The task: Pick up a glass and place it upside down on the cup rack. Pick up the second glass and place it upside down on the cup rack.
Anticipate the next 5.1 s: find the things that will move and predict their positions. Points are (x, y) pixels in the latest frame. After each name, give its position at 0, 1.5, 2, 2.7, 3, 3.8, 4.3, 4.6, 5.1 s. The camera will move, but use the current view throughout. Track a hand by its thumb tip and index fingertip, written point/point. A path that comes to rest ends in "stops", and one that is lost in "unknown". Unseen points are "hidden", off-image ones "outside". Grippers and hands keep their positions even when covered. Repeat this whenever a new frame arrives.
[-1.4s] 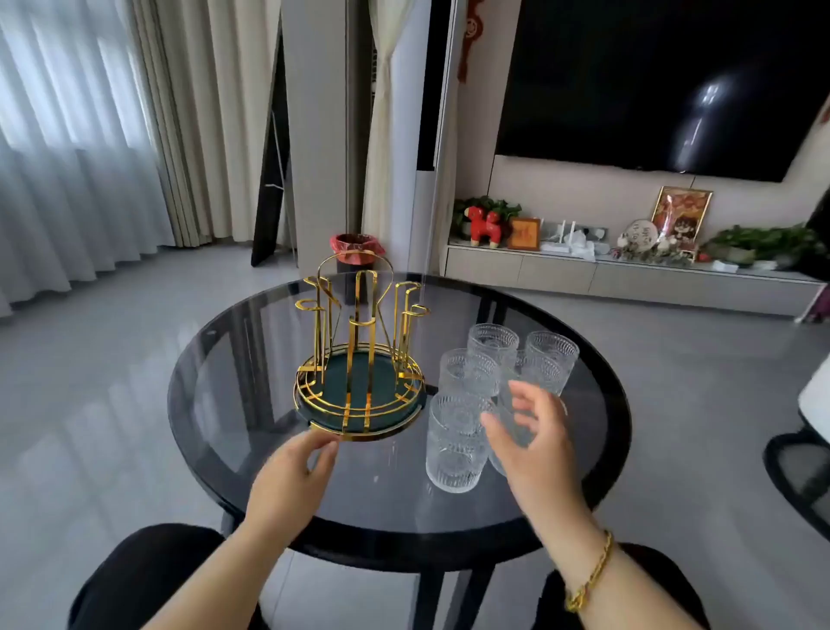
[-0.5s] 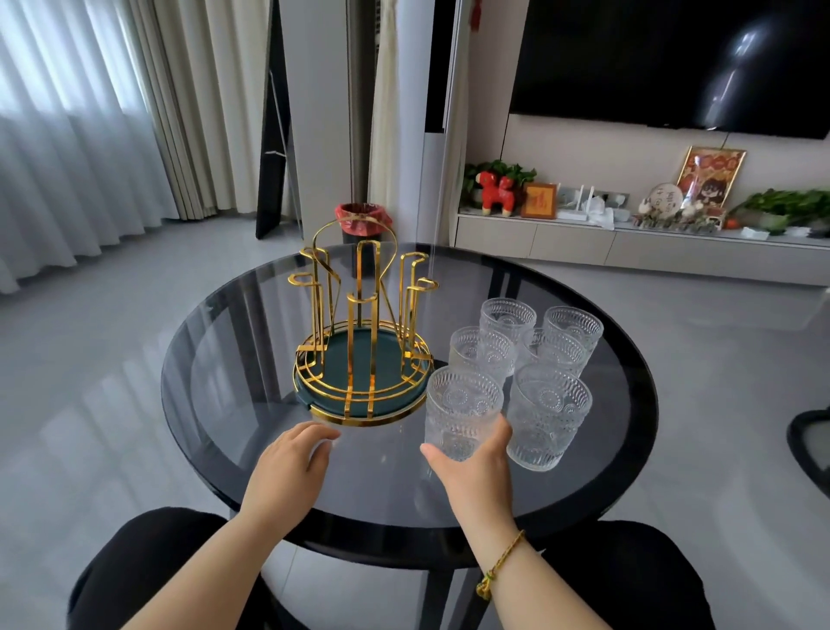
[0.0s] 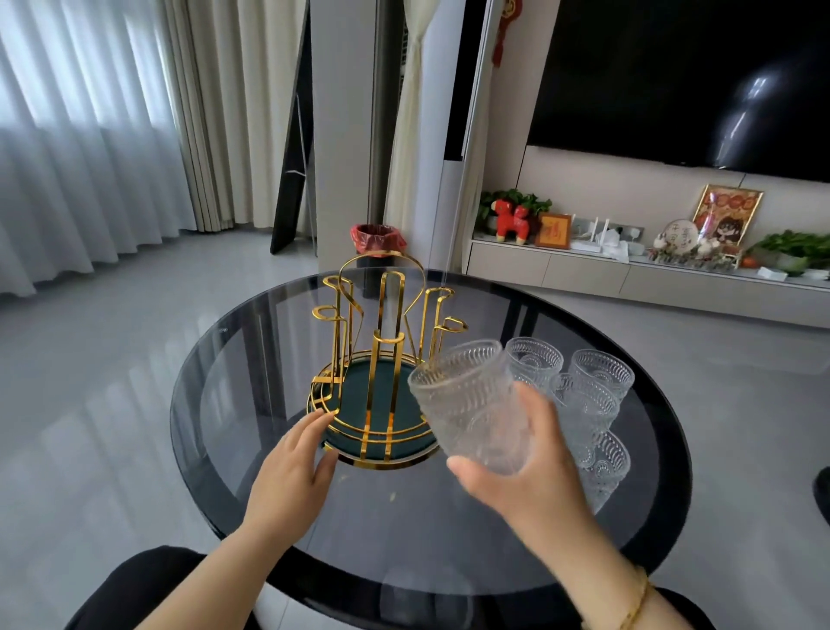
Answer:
clear ribbed glass: (473, 409) (443, 355) stops
clear ribbed glass: (597, 470) (597, 470) (597, 470) (597, 470) (576, 469) (566, 399) (437, 305) (393, 314) (379, 364)
left hand: (335, 443)/(332, 405) (349, 447)/(340, 406) (351, 452)/(341, 407) (423, 503)/(410, 505) (396, 539)/(406, 517) (340, 467)/(351, 444) (319, 437)/(312, 396) (321, 443)/(319, 395) (331, 444)/(321, 395)
right hand: (444, 474)/(491, 392) (421, 357)/(434, 294) (446, 350)/(464, 289) (549, 494)/(624, 438) (528, 498)/(598, 451) (540, 453)/(576, 369) (432, 329)/(450, 244) (382, 329)/(386, 253) (359, 377)/(358, 301)

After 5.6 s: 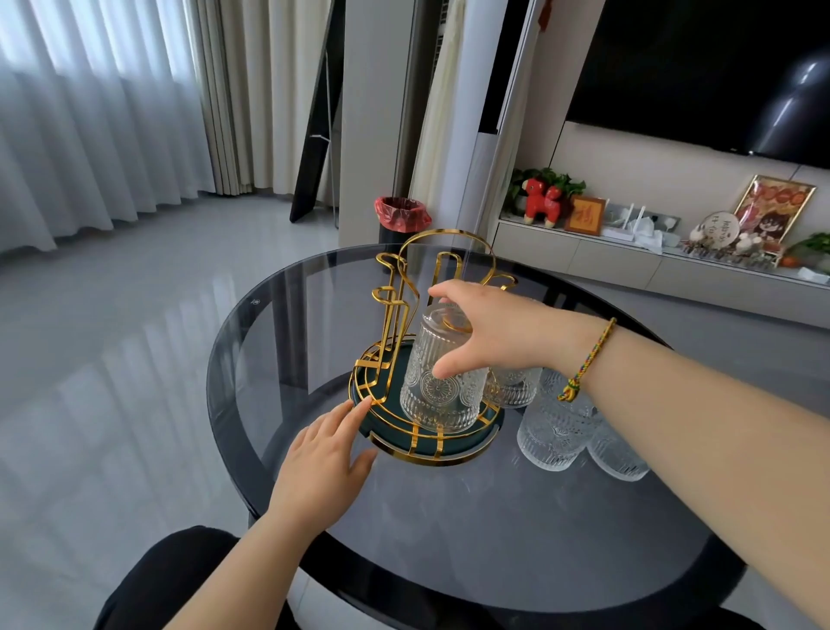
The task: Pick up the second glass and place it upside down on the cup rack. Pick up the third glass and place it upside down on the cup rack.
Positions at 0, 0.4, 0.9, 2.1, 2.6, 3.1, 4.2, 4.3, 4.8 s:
clear ribbed glass: (622, 448) (622, 448) (622, 448) (679, 435) (693, 278) (566, 231) (491, 287) (492, 288) (499, 289)
left hand: (378, 437)/(368, 382) (389, 462)/(386, 416) (492, 511)/(495, 469) (464, 493)/(473, 470) (379, 444)/(389, 426) (386, 400)/(368, 361) stops
right hand: (424, 370)/(421, 282) (476, 367)/(479, 280) (625, 463)/(691, 418) (639, 461)/(691, 421) (689, 286)/(720, 244) (556, 229)/(571, 186) (466, 301)/(473, 263) (466, 301)/(475, 264) (490, 263)/(507, 240)

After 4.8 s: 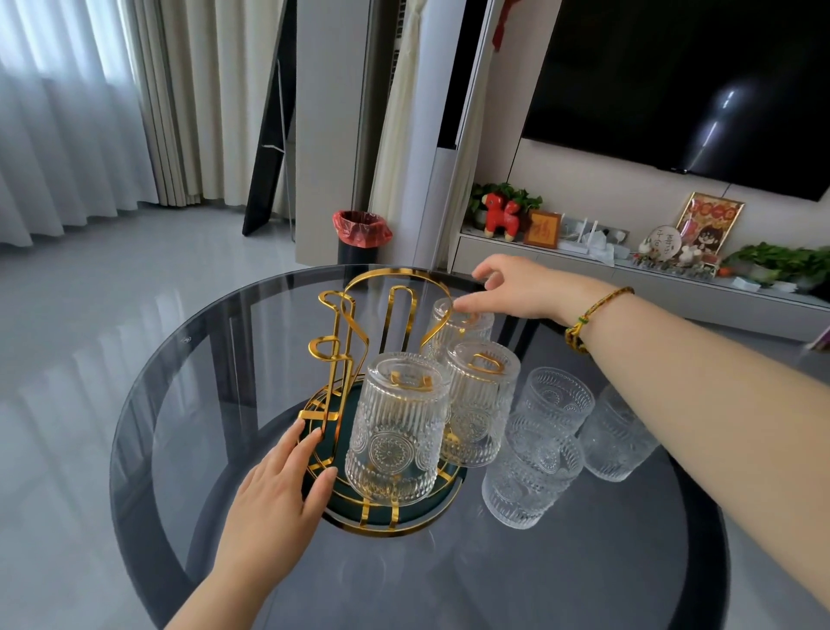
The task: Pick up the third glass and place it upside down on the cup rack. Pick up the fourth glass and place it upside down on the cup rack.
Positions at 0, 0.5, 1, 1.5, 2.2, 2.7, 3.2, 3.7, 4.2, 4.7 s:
clear ribbed glass: (530, 473) (530, 473) (526, 462) (559, 488) (578, 288) (464, 229) (413, 255) (390, 316) (392, 320) (402, 315)
left hand: (336, 460)/(317, 416) (338, 478)/(324, 432) (337, 481)/(325, 437) (338, 480)/(326, 434) (324, 377)/(305, 330) (352, 340)/(355, 344) (346, 342)/(357, 345) (343, 345)/(354, 342) (343, 343)/(354, 343) (350, 347)/(347, 347)
right hand: (448, 301)/(465, 273) (550, 431)/(580, 380) (485, 495)/(551, 455) (520, 520)/(568, 472) (567, 310)/(596, 273) (452, 229)/(480, 186) (399, 251)/(410, 200) (377, 316)/(381, 263) (377, 317)/(379, 270) (450, 283)/(449, 257)

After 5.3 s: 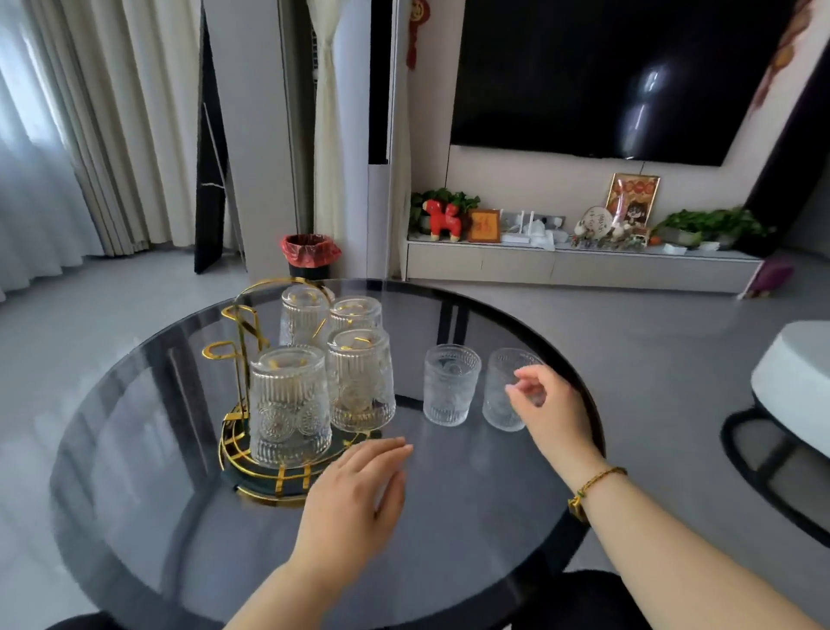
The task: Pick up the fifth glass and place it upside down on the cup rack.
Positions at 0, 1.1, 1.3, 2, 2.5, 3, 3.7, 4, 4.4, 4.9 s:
clear ribbed glass: (510, 388) (512, 384) (515, 387) (415, 265) (236, 214) (226, 264) (231, 342) (238, 342) (234, 335) (234, 335)
left hand: (405, 473)/(414, 463) (419, 505)/(410, 460) (417, 504)/(409, 461) (239, 493)/(239, 456) (235, 465)/(224, 422) (231, 462)/(221, 420) (236, 465)/(225, 420) (237, 465)/(224, 420) (237, 464)/(224, 419) (265, 508)/(264, 517)
right hand: (506, 386)/(510, 375) (483, 406)/(526, 394) (487, 413)/(528, 390) (406, 310)/(424, 234) (214, 235)/(239, 165) (186, 263)/(207, 211) (209, 344)/(211, 297) (218, 345)/(218, 298) (205, 323)/(219, 277) (355, 308)/(368, 264)

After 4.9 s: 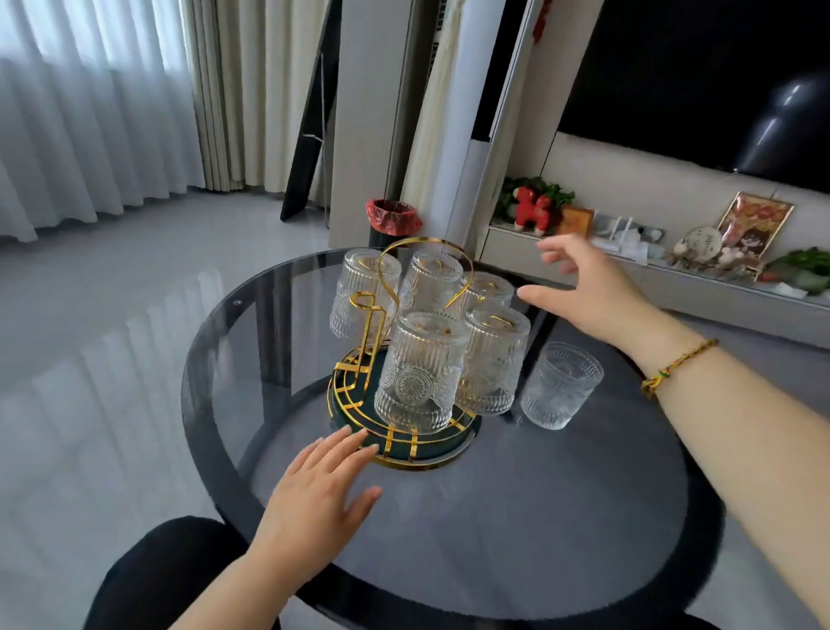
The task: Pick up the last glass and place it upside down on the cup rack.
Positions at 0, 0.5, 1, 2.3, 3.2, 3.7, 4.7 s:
clear ribbed glass: (560, 386) (560, 386) (556, 381) (539, 251) (368, 276) (356, 327) (362, 333)
left hand: (391, 468)/(375, 474) (495, 559)/(491, 498) (497, 517)/(495, 465) (353, 443)/(345, 394) (360, 451)/(350, 387) (358, 451)/(351, 387) (367, 451)/(359, 384)
right hand: (512, 288)/(527, 245) (567, 416)/(604, 383) (522, 404)/(591, 374) (537, 287)/(576, 222) (350, 265)/(362, 204) (336, 327)/(342, 259) (344, 316)/(354, 268)

